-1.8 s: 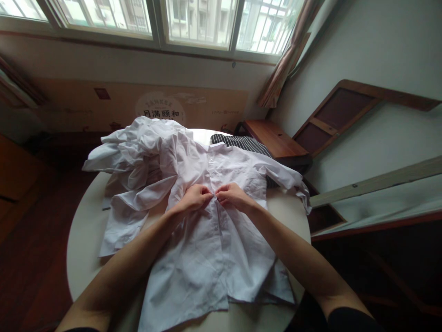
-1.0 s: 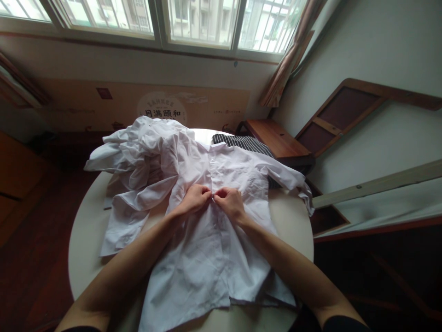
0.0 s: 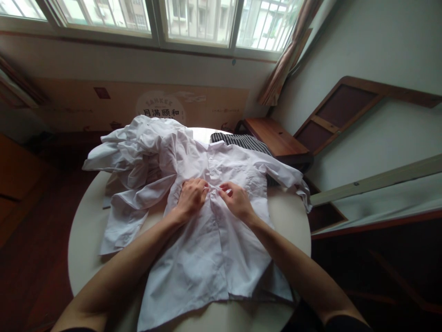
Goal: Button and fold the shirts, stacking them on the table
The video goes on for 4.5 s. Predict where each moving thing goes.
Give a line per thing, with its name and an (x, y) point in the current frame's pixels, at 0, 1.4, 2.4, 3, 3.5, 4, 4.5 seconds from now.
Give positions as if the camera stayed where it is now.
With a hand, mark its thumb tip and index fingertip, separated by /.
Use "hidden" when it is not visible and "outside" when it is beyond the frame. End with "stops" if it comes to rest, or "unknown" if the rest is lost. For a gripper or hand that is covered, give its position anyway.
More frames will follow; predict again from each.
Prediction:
left hand: (208, 190)/(208, 190) (214, 218)/(212, 219) (213, 213)/(211, 216) (211, 202)/(211, 204) (214, 198)/(213, 202) stops
right hand: (218, 194)/(218, 192) (225, 214)/(222, 214) (222, 212)/(220, 213) (219, 201)/(217, 201) stops

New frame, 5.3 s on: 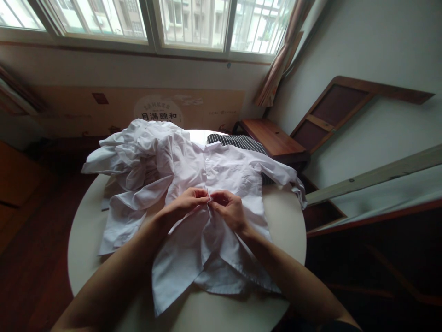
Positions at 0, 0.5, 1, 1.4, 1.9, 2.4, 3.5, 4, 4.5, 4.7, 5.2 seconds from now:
white button-up shirt: (210, 201) (210, 202) (211, 203) (211, 203) (211, 204) (210, 199) (212, 213) (211, 203) (212, 200) (212, 200) (220, 188)
left hand: (212, 201)/(209, 205) (215, 202)/(215, 204) (214, 199)/(213, 202) (213, 199)/(213, 202) (209, 213)/(202, 208) (192, 186)/(193, 182) (194, 293)/(195, 301) (190, 150)/(182, 144) (187, 141)/(182, 139) (186, 145)/(181, 144) (192, 130)/(186, 122)
right hand: (210, 203)/(210, 199) (215, 204)/(212, 203) (218, 200)/(215, 199) (219, 199)/(217, 202) (221, 202)/(222, 197) (226, 176)/(224, 172) (250, 285)/(241, 295) (240, 157)/(242, 149) unknown

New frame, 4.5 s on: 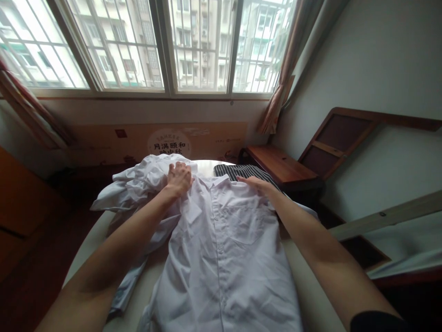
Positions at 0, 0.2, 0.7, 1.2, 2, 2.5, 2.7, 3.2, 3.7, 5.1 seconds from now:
white button-up shirt: (220, 244) (220, 243) (229, 227) (229, 235) (228, 237) stops
left hand: (194, 176)/(189, 175) (193, 180)/(188, 178) (199, 166)/(193, 158) (172, 208)/(159, 205) (178, 249)/(177, 233) unknown

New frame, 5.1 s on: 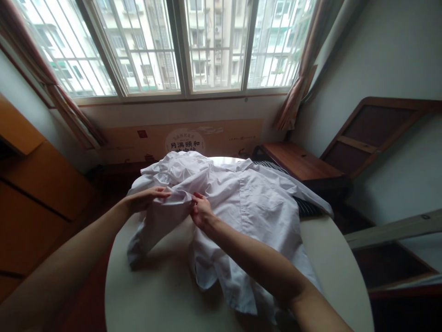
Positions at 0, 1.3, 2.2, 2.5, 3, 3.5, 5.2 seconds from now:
white button-up shirt: (244, 227) (247, 220) (246, 216) (249, 214) (244, 218) (245, 219) hidden
left hand: (169, 196)/(169, 197) (206, 161)/(207, 166) (223, 154)/(211, 158) (214, 143)/(205, 152) (219, 167)/(212, 167) (213, 165)/(208, 165) (223, 289)/(238, 251)
right hand: (190, 197)/(195, 193) (218, 252)/(213, 213) (306, 238)/(285, 242) (253, 287)/(243, 283) (253, 289)/(253, 294) (245, 316)/(234, 301) unknown

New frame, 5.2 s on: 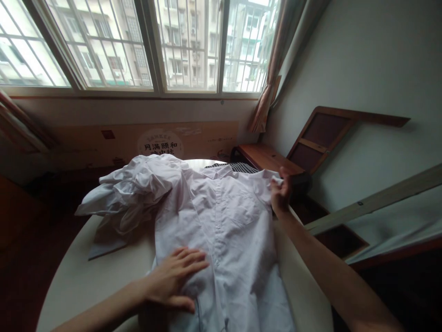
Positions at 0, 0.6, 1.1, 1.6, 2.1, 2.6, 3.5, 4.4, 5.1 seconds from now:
left hand: (192, 314)/(210, 264) (263, 197)/(256, 182) (265, 199)/(257, 197) (222, 175)/(219, 157) (194, 322)/(231, 287) outside (206, 271)/(212, 249) (189, 183)/(194, 174) (186, 177)/(188, 171)

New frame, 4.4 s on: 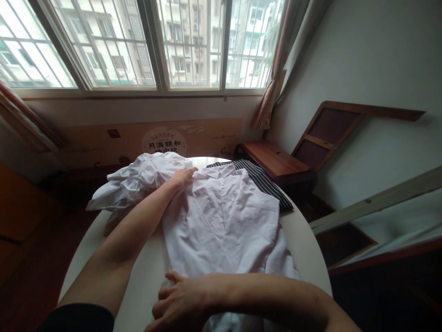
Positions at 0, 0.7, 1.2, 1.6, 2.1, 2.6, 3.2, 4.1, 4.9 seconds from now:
white button-up shirt: (222, 229) (223, 230) (225, 231) (228, 230) (237, 232) (235, 229) (233, 227) (234, 225) (236, 242)
left hand: (193, 180)/(198, 171) (191, 174)/(192, 169) (190, 176)/(192, 169) (203, 169)/(201, 168) (220, 192)/(217, 183) (210, 213)/(210, 198) (209, 184)/(205, 175) (216, 187)/(209, 177) (209, 213)/(211, 201)

